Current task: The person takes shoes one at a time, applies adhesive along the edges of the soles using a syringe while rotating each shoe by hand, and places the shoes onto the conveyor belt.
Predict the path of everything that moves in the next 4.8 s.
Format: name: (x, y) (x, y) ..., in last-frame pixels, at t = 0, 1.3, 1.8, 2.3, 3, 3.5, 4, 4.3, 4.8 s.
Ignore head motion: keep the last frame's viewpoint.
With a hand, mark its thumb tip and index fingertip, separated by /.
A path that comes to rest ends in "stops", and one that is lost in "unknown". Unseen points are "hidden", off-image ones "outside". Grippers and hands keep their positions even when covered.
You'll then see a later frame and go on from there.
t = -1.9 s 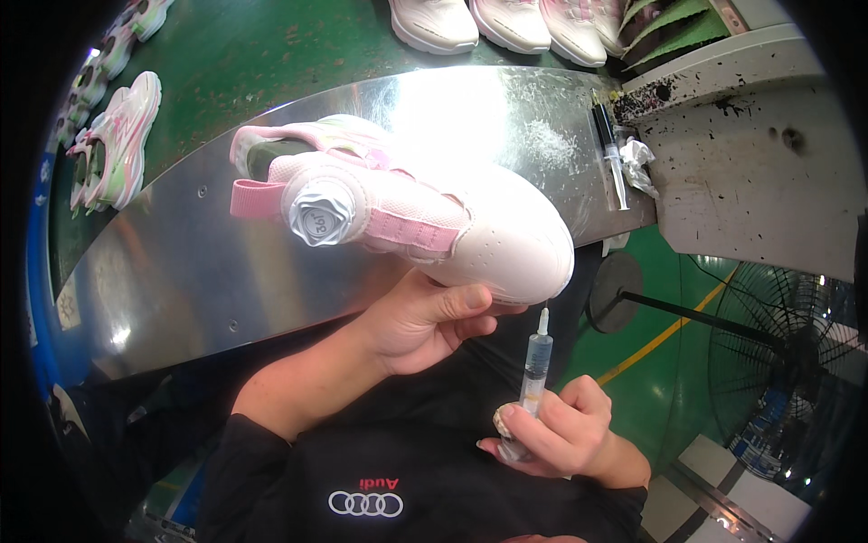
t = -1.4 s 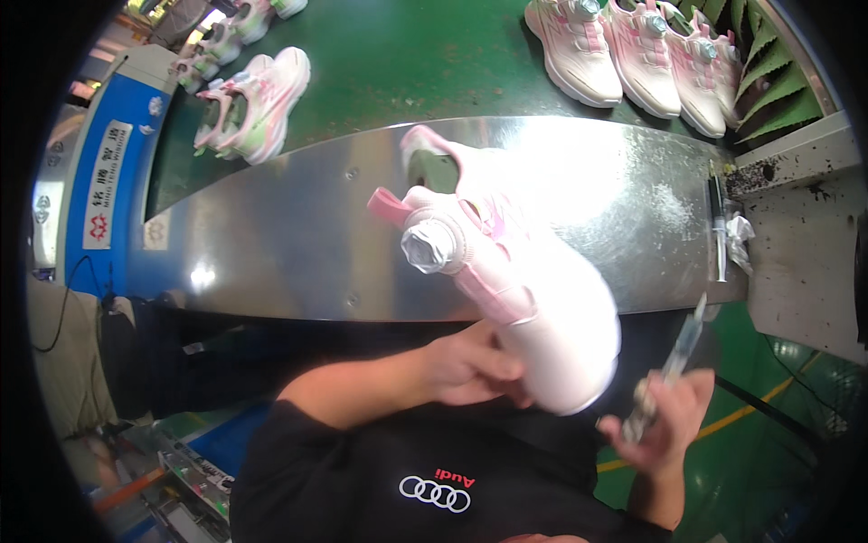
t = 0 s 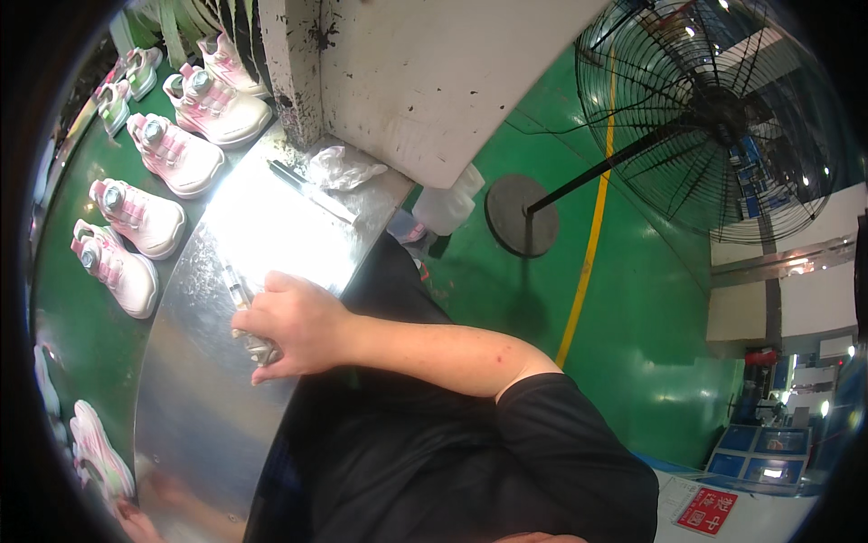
clear adhesive syringe: (247, 310) (285, 323) (177, 430) (159, 498) (158, 485) (188, 453) (234, 458) (270, 469) (291, 459)
pink and white sneaker: (103, 455) (173, 412) (184, 453) (195, 477) (189, 476) (177, 471) (171, 465) (175, 460) (190, 454)
left hand: (106, 498)/(107, 488) (114, 398)/(123, 380) (155, 476)/(112, 425) (188, 504)/(126, 456) (177, 505)/(123, 449) (142, 487)/(106, 432) (122, 479)/(112, 427) (111, 468)/(113, 422) (110, 445)/(118, 409)
right hand: (265, 378)/(244, 329) (310, 384)/(292, 311) (268, 542)/(187, 437) outside/(151, 515) outside/(159, 501) (270, 529)/(197, 466) (321, 521)/(247, 470) (355, 529)/(284, 483) (379, 513)/(308, 476)

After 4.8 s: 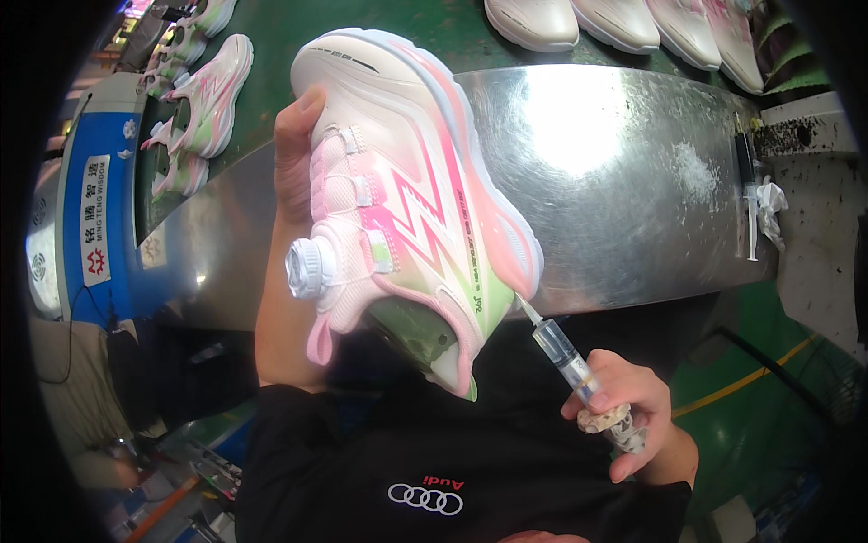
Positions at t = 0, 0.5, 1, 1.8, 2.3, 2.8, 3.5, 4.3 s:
clear adhesive syringe: (570, 364) (550, 335) (522, 321) (526, 405) (621, 477) (634, 462) (613, 437) (614, 425)
pink and white sneaker: (407, 210) (382, 230) (367, 252) (424, 282) (468, 288) (501, 269) (501, 250) (501, 246)
left hand: (302, 92)/(374, 74) (265, 153)/(324, 147) (269, 284)/(291, 252) (410, 411)/(449, 331) (516, 395)/(560, 337) (548, 355)/(580, 309) (569, 345)/(612, 306) (575, 337)/(611, 296)
right hand: (603, 489)/(589, 407) (566, 454)/(564, 379) (526, 438)/(530, 367) (534, 520)/(531, 449) outside/(607, 535) outside/(599, 517) (569, 474)/(578, 469) (564, 466)/(583, 460)

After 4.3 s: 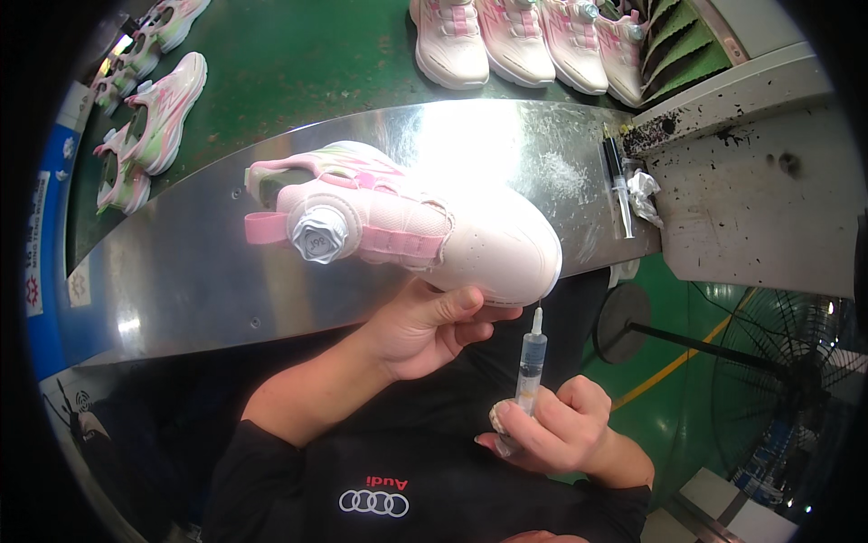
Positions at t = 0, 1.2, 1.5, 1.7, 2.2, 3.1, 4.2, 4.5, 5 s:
clear adhesive syringe: (529, 376) (571, 246) (572, 251) (604, 298) (530, 468) (463, 462) (660, 327) (626, 306) (583, 276)
pink and white sneaker: (407, 231) (323, 257) (402, 249) (418, 249) (417, 294) (413, 295) (318, 234) (318, 236) (365, 40)
left hand: (472, 292)/(498, 264) (236, 304)/(195, 227) (365, 292)/(313, 174) (384, 297)/(340, 168) (386, 358)/(339, 256) (380, 372)/(330, 270) (225, 282)/(217, 232) (240, 318)/(261, 288) (319, 123)/(346, 114)
right hand: (495, 427)/(509, 409) (539, 296)/(563, 248) (551, 290)/(572, 245) (578, 387)/(600, 300) outside/(579, 526) outside/(497, 525) (618, 473)/(658, 353) (616, 422)/(624, 308) (625, 368)/(580, 286)

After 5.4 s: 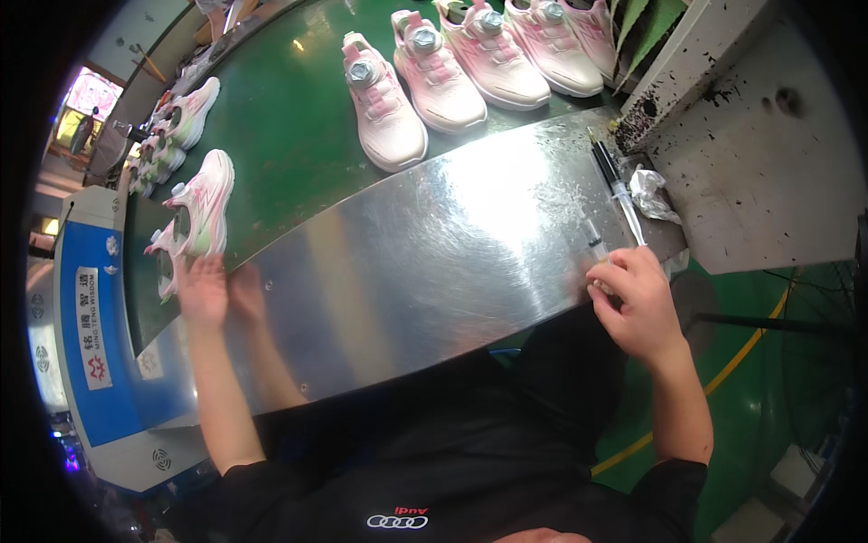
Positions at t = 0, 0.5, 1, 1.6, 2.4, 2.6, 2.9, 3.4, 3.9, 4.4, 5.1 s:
clear adhesive syringe: (599, 252) (591, 248) (584, 247) (596, 285) (477, 334) (423, 373) (356, 388) (342, 382) (351, 370) (393, 340) (429, 361)
pink and white sneaker: (206, 206) (214, 204) (231, 252) (300, 282) (312, 315) (317, 337) (331, 353) (331, 359) (318, 352) (303, 335) (293, 311)
left hand: (188, 256)/(206, 252) (178, 253)/(191, 257) (181, 273)/(196, 280) (239, 260)/(248, 250) (269, 297)/(282, 230) (288, 331)/(274, 244) (312, 372)/(287, 283) (315, 383)/(283, 295) (299, 372)/(280, 279) (276, 330)/(274, 243) (237, 284)/(275, 236)
right hand: (601, 288)/(601, 280) (605, 282)/(606, 280) (588, 272)/(582, 270) (611, 302)/(588, 297) (597, 519)/(510, 366) outside/(445, 430) outside/(360, 438) outside/(351, 429) outside/(366, 418) (517, 491)/(419, 372) (514, 478)/(449, 390)

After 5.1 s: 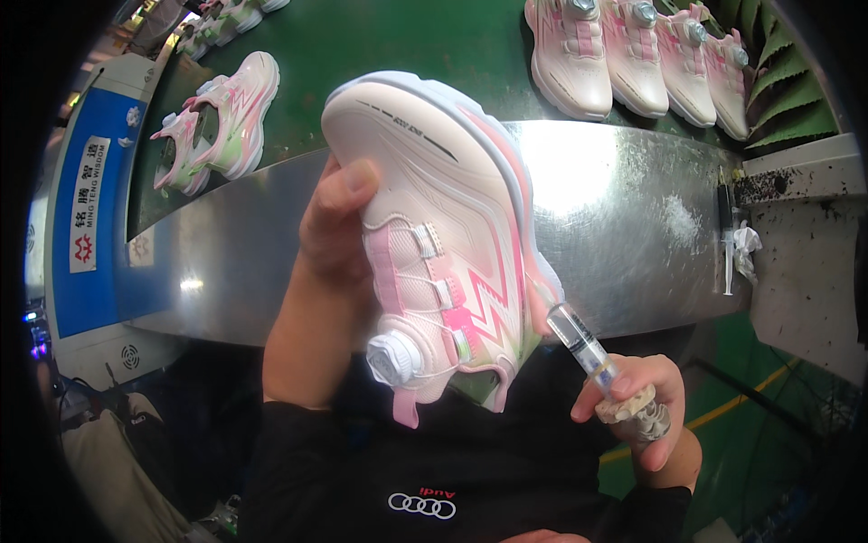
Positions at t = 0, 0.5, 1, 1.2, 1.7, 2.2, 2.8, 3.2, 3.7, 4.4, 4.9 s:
clear adhesive syringe: (586, 349) (585, 381) (582, 373) (579, 365) (560, 341) (537, 349) (533, 379) (553, 443) (629, 487) (622, 458) (610, 446)
pink and white sneaker: (441, 244) (442, 241) (431, 241) (425, 241) (406, 256) (391, 280) (441, 312) (449, 327) (498, 324) (529, 300) (535, 288)
left hand: (345, 176)/(418, 127) (332, 140)/(425, 120) (361, 124)/(430, 118) (362, 126)/(427, 130) (297, 222)/(339, 202) (294, 312)/(302, 270) (378, 418)/(395, 343) (428, 435)/(465, 362) (534, 424)/(572, 351) (574, 379)/(598, 349) (587, 372)/(616, 341)
right hand: (649, 482)/(610, 388) (639, 488)/(606, 415) (629, 474)/(601, 403) (615, 468)/(594, 398) (571, 447)/(567, 378) (540, 453)/(542, 389) (536, 486)/(539, 422) outside/(560, 484) outside/(622, 532) (570, 521)/(594, 497) (563, 488)/(586, 477)

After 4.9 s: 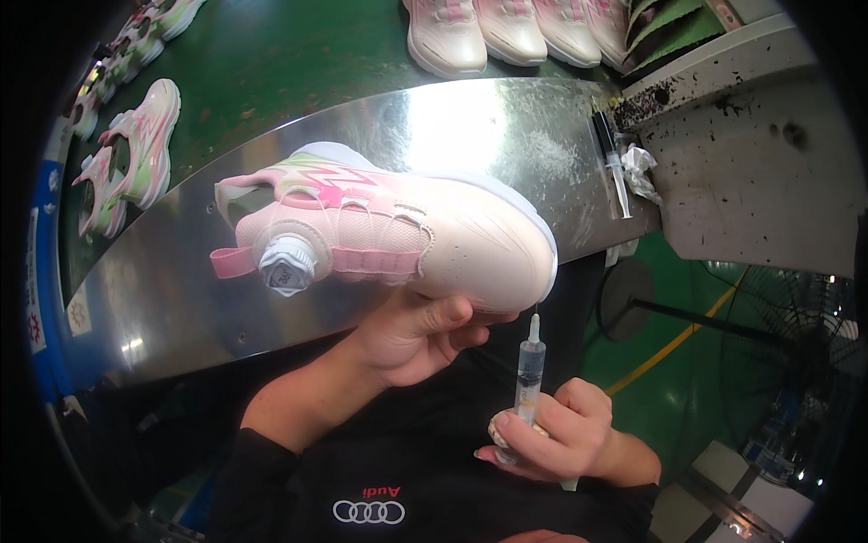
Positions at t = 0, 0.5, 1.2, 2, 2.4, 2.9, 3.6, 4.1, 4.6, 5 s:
clear adhesive syringe: (528, 387) (524, 379) (525, 166) (506, 165) (512, 165) (544, 215) (550, 239) (434, 285) (375, 300) (345, 291)
pink and white sneaker: (393, 235) (394, 224) (299, 234) (373, 18) stops
pink and white sneaker: (148, 144) (148, 144) (148, 144) (141, 143) (150, 176) (260, 212) (301, 216) (286, 267) (283, 286) (279, 285)
left hand: (459, 301)/(491, 270) (460, 295)/(488, 264) (282, 339)/(306, 262) (105, 197)/(117, 188) (100, 192)/(110, 192) (166, 217)/(181, 219) (228, 159)/(249, 105) (257, 290)/(247, 160) (267, 332)/(246, 187) (260, 326)/(247, 179)
right hand: (493, 443)/(507, 423) (491, 436)/(501, 418) (490, 230)/(512, 180) (463, 235)/(492, 181) (466, 234)/(499, 182) (511, 269)/(536, 212) (569, 362)/(556, 239) (714, 489)/(529, 340) (697, 524)/(473, 361) (670, 538)/(445, 321)

